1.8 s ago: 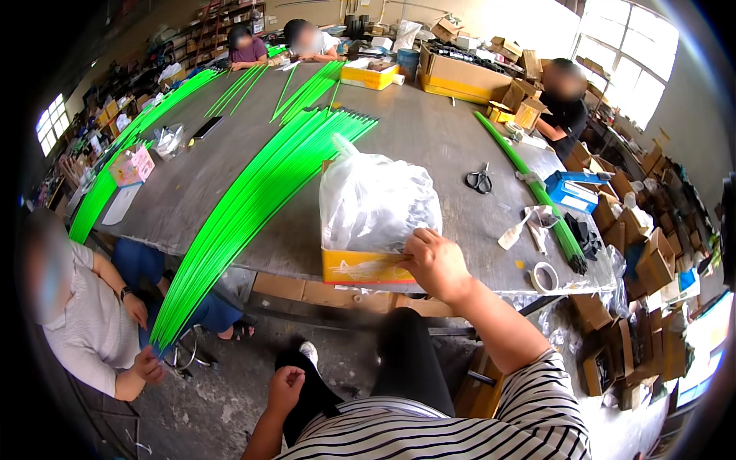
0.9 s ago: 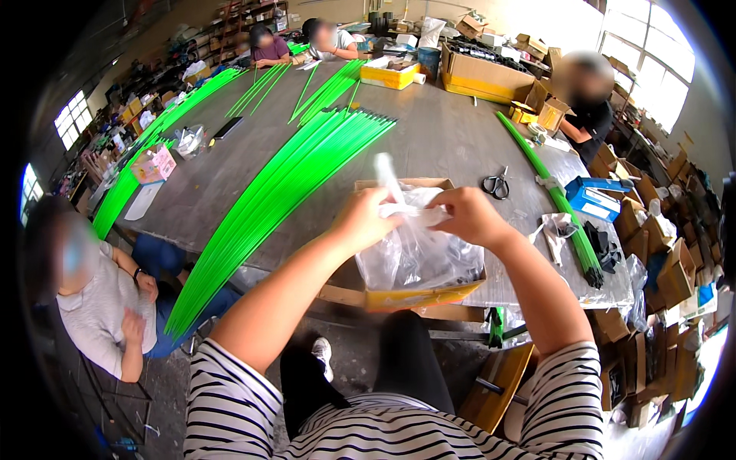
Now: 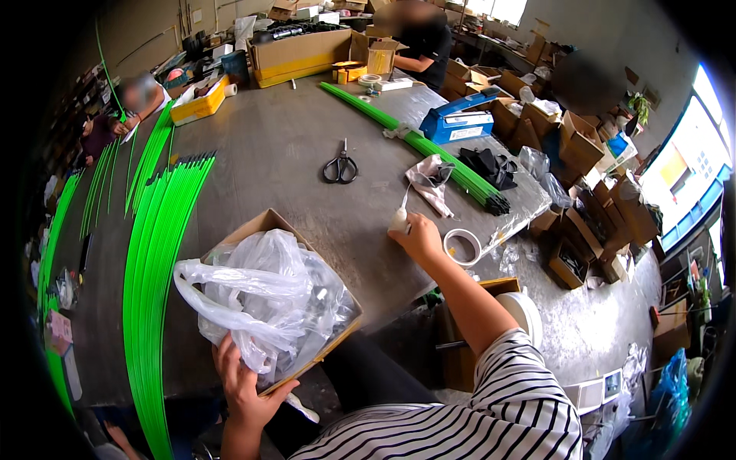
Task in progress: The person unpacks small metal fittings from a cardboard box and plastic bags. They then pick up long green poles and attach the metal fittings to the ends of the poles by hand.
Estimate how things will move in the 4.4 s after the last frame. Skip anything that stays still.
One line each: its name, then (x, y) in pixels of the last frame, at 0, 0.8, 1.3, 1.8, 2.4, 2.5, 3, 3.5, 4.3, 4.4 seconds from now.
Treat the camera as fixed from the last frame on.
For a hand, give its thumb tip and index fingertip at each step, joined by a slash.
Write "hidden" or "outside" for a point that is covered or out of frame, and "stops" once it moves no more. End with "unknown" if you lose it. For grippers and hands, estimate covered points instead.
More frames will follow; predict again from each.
yellow and brown cardboard box: (282, 301) (283, 299) (290, 271) (291, 272) (279, 286) (279, 286) (279, 286) (279, 286) (295, 263) (296, 261)
plastic bag of metal fittings: (274, 301) (274, 301) (274, 301) (274, 301) (282, 271) (280, 272) (261, 274) (262, 249) (334, 115) (335, 116)
small white glue bottle: (399, 219) (477, 202) stops
black scissors: (340, 167) (340, 167) (337, 165) (353, 167) (394, 173) (394, 173) hidden hidden hidden hidden
left hand: (297, 384)/(261, 353) (295, 363)/(228, 326) (309, 350)/(254, 319) (292, 343)/(224, 310) (164, 233)/(174, 240) (154, 216)/(168, 218) (265, 180)/(261, 165) (209, 220)/(179, 191) (242, 308)/(246, 285) (241, 310)/(246, 285)
right hand: (394, 235)/(407, 220) (418, 256)/(420, 238) (337, 185)/(339, 173) (344, 174)/(348, 143) (435, 326)/(427, 324) (443, 322)/(430, 323) (252, 176)/(242, 110) (242, 114)/(254, 138) outside outside/(363, 5)

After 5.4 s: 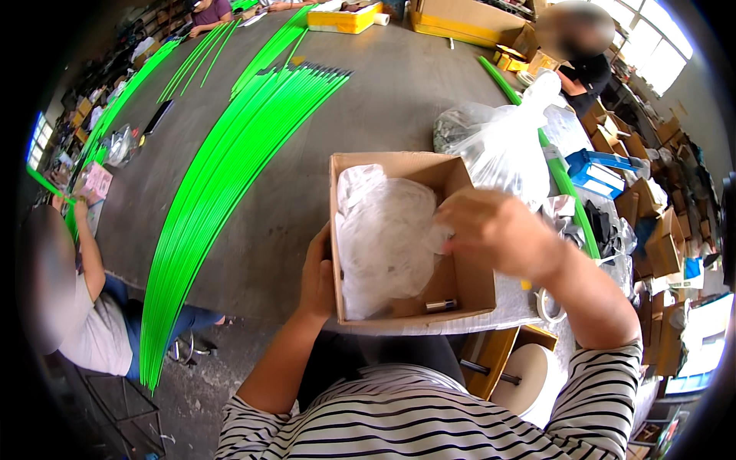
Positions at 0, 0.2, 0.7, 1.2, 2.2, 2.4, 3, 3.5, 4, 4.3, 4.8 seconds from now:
crumpled white plastic bag: (393, 236) (393, 236) (432, 232) (431, 240) (449, 192) (447, 180) (246, 173) (276, 192) (254, 170) (265, 192) (304, 219)
thin translucent plastic bag: hidden hidden (357, 202) (357, 202) (357, 202) (366, 199) (375, 195) (407, 179) (386, 216) (393, 206) (406, 280)
white plastic carrier bag: hidden hidden (391, 295) (391, 295) (391, 295) (391, 295) (391, 295) (391, 295) (391, 295) (391, 295) (389, 267)
left hand: (325, 257)/(335, 227) (326, 264)/(333, 223) (334, 260)/(332, 225) (357, 235)/(328, 192) (389, 207)/(413, 216) (382, 196)/(387, 175) (224, 195)/(207, 160) (247, 193)/(235, 152) (227, 171)/(221, 141) (234, 189)/(224, 155) (332, 221)/(295, 116)
right hand: (457, 240)/(452, 207) (401, 252)/(383, 218) (459, 230)/(444, 205) (440, 219)/(434, 204) (481, 129)/(456, 145) (485, 120)/(463, 138) (403, 217)/(411, 195) (433, 132)/(431, 135) (403, 221)/(396, 197) (429, 204)/(414, 180) (347, 170)/(348, 152)

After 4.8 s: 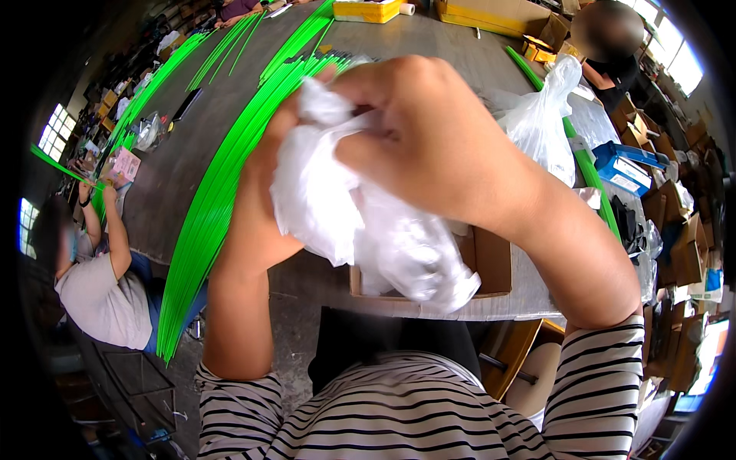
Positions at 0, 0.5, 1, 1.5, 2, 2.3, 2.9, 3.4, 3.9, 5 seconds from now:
crumpled white plastic bag: (316, 190) (204, 187) (237, 218) (237, 222) (239, 226) (245, 243) (229, 254) (226, 287) (236, 295) (242, 284)
thin translucent plastic bag: (414, 253) (254, 214) (281, 233) (281, 236) (287, 238) (302, 260) (282, 264) (277, 288) (290, 288) (295, 287)
white plastic carrier bag: (403, 246) (407, 236) (405, 221) (433, 167) (450, 130) (386, 146) (258, 179) (242, 207) (254, 210) (262, 206)
small black fitting: (403, 265) (403, 265) (403, 265) (403, 265) (403, 265) (403, 265) (403, 265) (403, 265) (397, 257) (536, 238)
left hand: (342, 192)/(307, 93) (196, 199)/(180, 178) (236, 227)/(219, 215) (238, 230)/(224, 220) (243, 234)/(226, 225) (223, 200)/(220, 171) (232, 251)/(192, 233) (225, 279)/(195, 268) (226, 282)/(199, 266) (241, 275)/(211, 263)
right hand: (355, 141)/(357, 125) (454, 199)/(453, 181) (455, 182)/(454, 176) (497, 130)/(488, 119) (518, 100)/(503, 94) (454, 102)/(438, 90) (429, 161)/(429, 157) (443, 246)/(443, 240) (410, 267)/(399, 256) (534, 242)/(544, 232)

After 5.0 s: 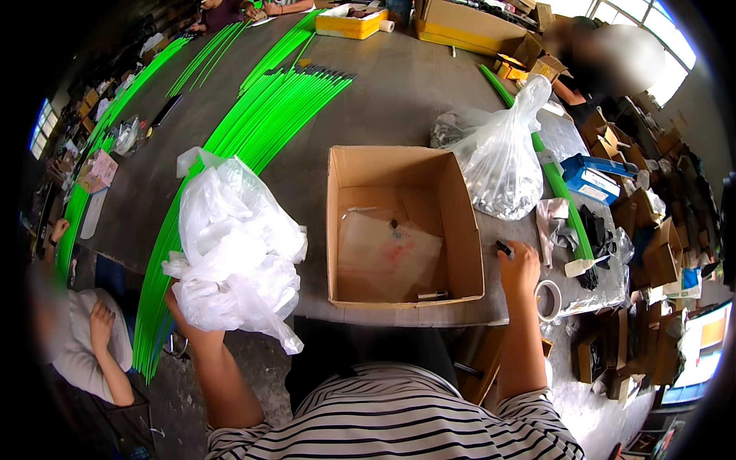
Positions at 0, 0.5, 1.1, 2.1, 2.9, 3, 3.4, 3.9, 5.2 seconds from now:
yellow and brown cardboard box: (403, 225) (403, 225) (403, 225) (403, 225) (403, 225) (403, 225) (403, 225) (403, 225) (407, 272)
crumpled white plastic bag: (219, 293) (216, 303) (211, 302) (220, 300) (218, 302) (223, 304) (222, 306) (223, 300) (234, 303)
thin translucent plastic bag: (270, 297) (270, 300) (260, 300) (269, 300) (272, 297) (277, 298) (277, 299) (276, 297) (286, 299)
white plastic carrier bag: (239, 216) (239, 218) (230, 224) (240, 223) (239, 218) (247, 219) (247, 219) (247, 220) (258, 219)
small black fitting: (504, 247) (499, 228) (499, 228) (499, 228) hidden hidden hidden hidden hidden
clear zip bag with red print: (399, 253) (387, 253) (402, 197) hidden hidden hidden hidden (508, 263) (508, 263)
clear zip bag: (363, 239) (363, 239) (363, 239) (362, 229) hidden hidden hidden (513, 280) (513, 280)
small clear plastic pouch: hidden hidden hidden hidden (387, 248) (387, 248) (387, 248) (387, 248) (411, 267)
left hand: (218, 283)/(189, 271) (221, 291)/(177, 274) (210, 291)/(182, 277) (220, 292)/(181, 274) (222, 291)/(182, 272) (226, 291)/(182, 273) (217, 288)/(182, 269) (223, 288)/(188, 268) (238, 291)/(196, 260)
right hand: (503, 252)/(512, 242) (391, 262)/(421, 240) (425, 196)/(438, 190) (385, 239)/(395, 229) (433, 211)/(431, 203) (397, 217)/(397, 215) (381, 214)/(385, 213) (499, 225)/(509, 222) (444, 274)/(443, 283)

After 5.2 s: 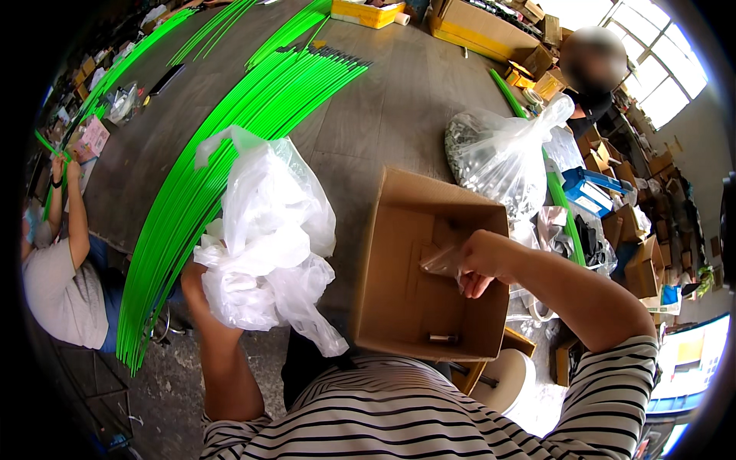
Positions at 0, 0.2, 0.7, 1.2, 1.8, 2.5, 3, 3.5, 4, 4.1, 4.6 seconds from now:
yellow and brown cardboard box: (431, 267) (431, 281) (438, 279) (434, 286) (424, 241) (424, 241) (424, 241) (424, 241) (415, 241) (453, 262) outside
crumpled white plastic bag: (244, 293) (244, 292) (254, 291) (228, 290) (220, 311) (233, 306) (230, 307) (215, 307) (208, 278) (214, 279) (351, 319)
thin translucent plastic bag: (302, 290) (303, 292) (314, 291) (287, 293) (286, 309) (294, 303) (292, 305) (275, 307) (258, 304) (256, 306) hidden
white plastic carrier bag: (276, 201) (276, 200) (292, 197) (267, 202) (258, 208) (268, 213) (264, 212) (242, 220) (240, 211) (254, 216) (406, 267)
small clear plastic pouch: (443, 262) (439, 271) (450, 299) (453, 329) (456, 359) (442, 293) (431, 249) (459, 279) (467, 359) (504, 387) hidden
left hand: (249, 279)/(201, 243) (254, 279)/(203, 243) (249, 266)/(229, 248) (228, 271)/(207, 252) (212, 283)/(195, 262) (235, 294)/(193, 267) (228, 290)/(192, 264) (221, 295)/(181, 275) (271, 262)/(264, 278) (318, 265)/(309, 279) (443, 324)/(437, 327)
right hand: (460, 270)/(458, 279) (452, 280)/(451, 289) (459, 312)/(451, 317) (478, 374)/(480, 367) (457, 369)/(454, 347) (440, 298)/(440, 295) (443, 249)/(445, 241) (447, 288)/(450, 282) (452, 331)/(453, 324) (481, 355)/(483, 347) outside

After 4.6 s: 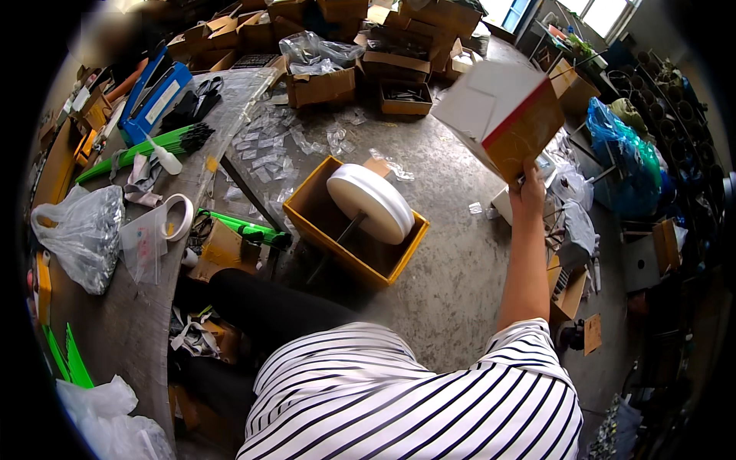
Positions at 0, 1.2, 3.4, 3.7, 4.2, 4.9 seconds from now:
yellow and brown cardboard box: (500, 118) (457, 215) (106, 348) (106, 375) (108, 367) (108, 367)
crumpled white plastic bag: (127, 443) (114, 449) outside outside outside hidden
thin translucent plastic bag: hidden (155, 453) outside outside outside outside
white plastic carrier bag: (98, 408) (88, 383) outside outside outside hidden
small clear plastic pouch: hidden hidden (209, 326) (156, 347) (119, 349) (133, 367)
thin wire tie: hidden hidden hidden (155, 392) (114, 383) (114, 383)
left hand: (176, 347)/(175, 355) (189, 360)/(183, 362) outside outside unknown
right hand: (526, 160)/(522, 155) (467, 226)/(461, 231) (181, 326)/(172, 319) (129, 353)/(125, 353) (110, 369)/(95, 360) (114, 272)/(116, 267)

